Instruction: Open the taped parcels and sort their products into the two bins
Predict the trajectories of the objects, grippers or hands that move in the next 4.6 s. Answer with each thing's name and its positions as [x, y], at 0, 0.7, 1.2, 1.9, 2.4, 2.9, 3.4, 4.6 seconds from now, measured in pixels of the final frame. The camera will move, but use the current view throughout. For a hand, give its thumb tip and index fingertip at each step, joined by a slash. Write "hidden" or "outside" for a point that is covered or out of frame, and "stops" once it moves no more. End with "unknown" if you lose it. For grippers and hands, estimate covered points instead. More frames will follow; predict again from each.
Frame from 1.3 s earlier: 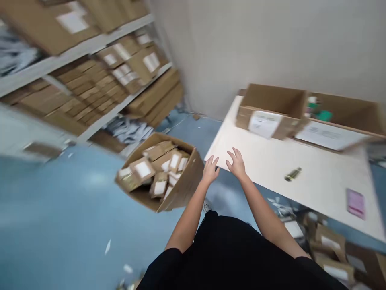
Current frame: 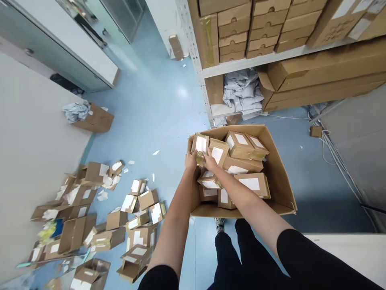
small taped cardboard parcel: [201, 148] [209, 150] outside outside outside outside outside outside
left hand: [196, 157]/[196, 151] [199, 166]/[206, 158] [346, 289]/[365, 288] outside outside outside outside outside
right hand: [204, 163]/[201, 152] [218, 170]/[212, 155] outside/[373, 289] outside outside outside outside outside

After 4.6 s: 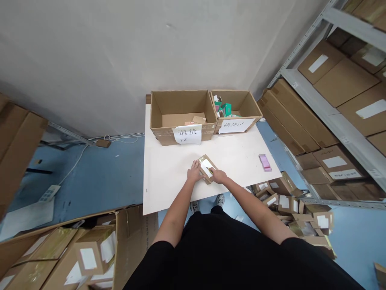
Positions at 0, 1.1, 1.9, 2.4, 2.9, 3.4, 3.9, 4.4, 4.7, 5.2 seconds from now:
black and yellow utility knife: [211, 170] [226, 168] [219, 163] [226, 170] [226, 173] [223, 177] [227, 179] [220, 158] [224, 176] [223, 166]
left hand: [205, 176]/[202, 163] [211, 177]/[204, 170] [213, 180]/[209, 176] [211, 180]/[209, 172] [211, 178]/[209, 171] [211, 178]/[208, 170] [206, 172]/[206, 164] [200, 177]/[203, 172] [204, 178]/[212, 171] [208, 180]/[206, 171]
right hand: [211, 179]/[209, 171] [220, 171]/[227, 165] [216, 166]/[222, 161] [226, 170]/[227, 165] [226, 176]/[224, 170] [225, 181]/[223, 175] [223, 180]/[228, 177] [214, 159]/[223, 155] [218, 175]/[227, 171] [220, 167]/[223, 162]

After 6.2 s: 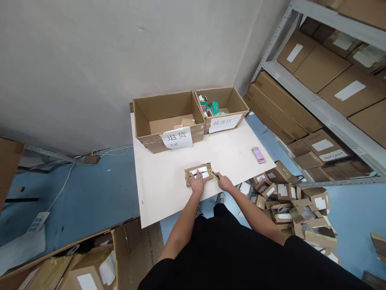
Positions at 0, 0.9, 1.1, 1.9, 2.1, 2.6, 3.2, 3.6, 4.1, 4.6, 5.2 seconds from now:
small taped cardboard parcel: [198, 174] [207, 174] [199, 174] [197, 169] [198, 167] [196, 168] [195, 167] [197, 167] [203, 169] stops
black and yellow utility knife: [216, 176] [218, 166] [213, 167] [204, 172] [204, 172] [197, 161] [196, 165] [208, 175] [218, 159] [222, 168] [222, 170]
left hand: [207, 180]/[202, 172] [214, 187]/[200, 173] [200, 184]/[189, 173] [193, 185]/[185, 175] [196, 174]/[189, 165] [198, 172]/[191, 162] [196, 176]/[190, 161] [197, 175]/[189, 161] [206, 176]/[199, 171] [206, 176]/[205, 166] unknown
right hand: [219, 180]/[215, 174] [216, 162]/[216, 166] [213, 162]/[211, 166] [202, 166]/[202, 171] [203, 167]/[203, 171] [197, 164]/[194, 157] [196, 175]/[194, 162] [211, 184]/[207, 178] [210, 163]/[219, 156] [221, 171]/[221, 165] [220, 169]/[220, 165]

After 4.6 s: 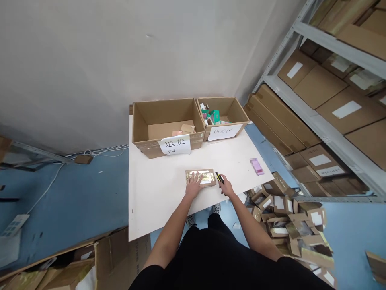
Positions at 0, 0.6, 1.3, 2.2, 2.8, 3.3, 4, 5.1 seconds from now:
small taped cardboard parcel: [201, 178] [200, 177] [199, 176] [202, 177] [207, 176] [208, 174] [208, 173] [209, 171]
black and yellow utility knife: [220, 179] [220, 180] [224, 181] [227, 186] [218, 160] [222, 159] [229, 171] [239, 170]
right hand: [219, 181]/[219, 175] [218, 180]/[218, 176] [221, 184]/[219, 178] [222, 186]/[225, 182] [211, 163]/[218, 158] [216, 167]/[221, 158] [227, 172]/[224, 168] [238, 171]/[238, 171]

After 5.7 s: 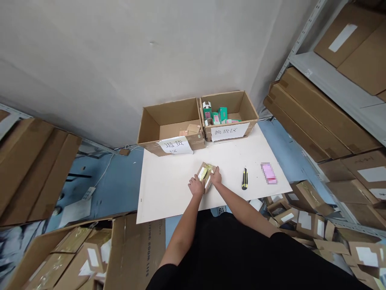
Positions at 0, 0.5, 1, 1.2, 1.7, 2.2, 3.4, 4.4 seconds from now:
small taped cardboard parcel: [206, 176] [206, 178] [206, 178] [208, 178] [206, 178] [207, 179] [174, 179] [172, 182]
translucent white wrapping bag: hidden [206, 177] [206, 177] [206, 177] [204, 180] [206, 180] [207, 175] [202, 170]
left hand: [202, 179]/[195, 175] [201, 178]/[199, 180] [197, 181]/[193, 173] [200, 183]/[203, 175] [207, 193]/[210, 195] [216, 202]/[218, 195] [173, 198]/[177, 196] [202, 187]/[204, 179]
right hand: [211, 173]/[217, 166] [212, 172]/[215, 163] [212, 176]/[213, 165] [221, 177]/[223, 165] [210, 177]/[204, 170] [207, 176]/[204, 171] [210, 170]/[206, 160] [204, 176]/[204, 175]

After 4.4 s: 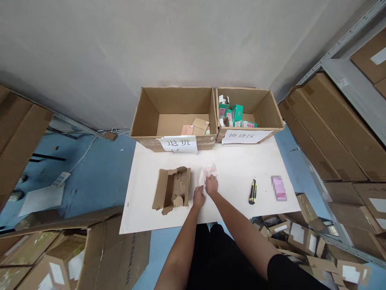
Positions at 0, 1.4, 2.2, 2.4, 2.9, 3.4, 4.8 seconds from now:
translucent white wrapping bag: [207, 176] [225, 184] [225, 184] [225, 184] [225, 184] [225, 184] [222, 175]
flat peach product box: [210, 172] [210, 175] [221, 158] [218, 150] [218, 152] [208, 146] [198, 127]
left hand: [202, 195]/[205, 185] [210, 183]/[208, 180] [224, 183]/[216, 169] [236, 188]/[230, 172] [224, 186]/[215, 167] [209, 172]/[204, 154] unknown
right hand: [207, 183]/[206, 181] [217, 181]/[216, 177] [240, 186]/[238, 172] [235, 192]/[229, 177] [239, 185]/[236, 168] [225, 166]/[224, 152] [221, 191]/[219, 181]

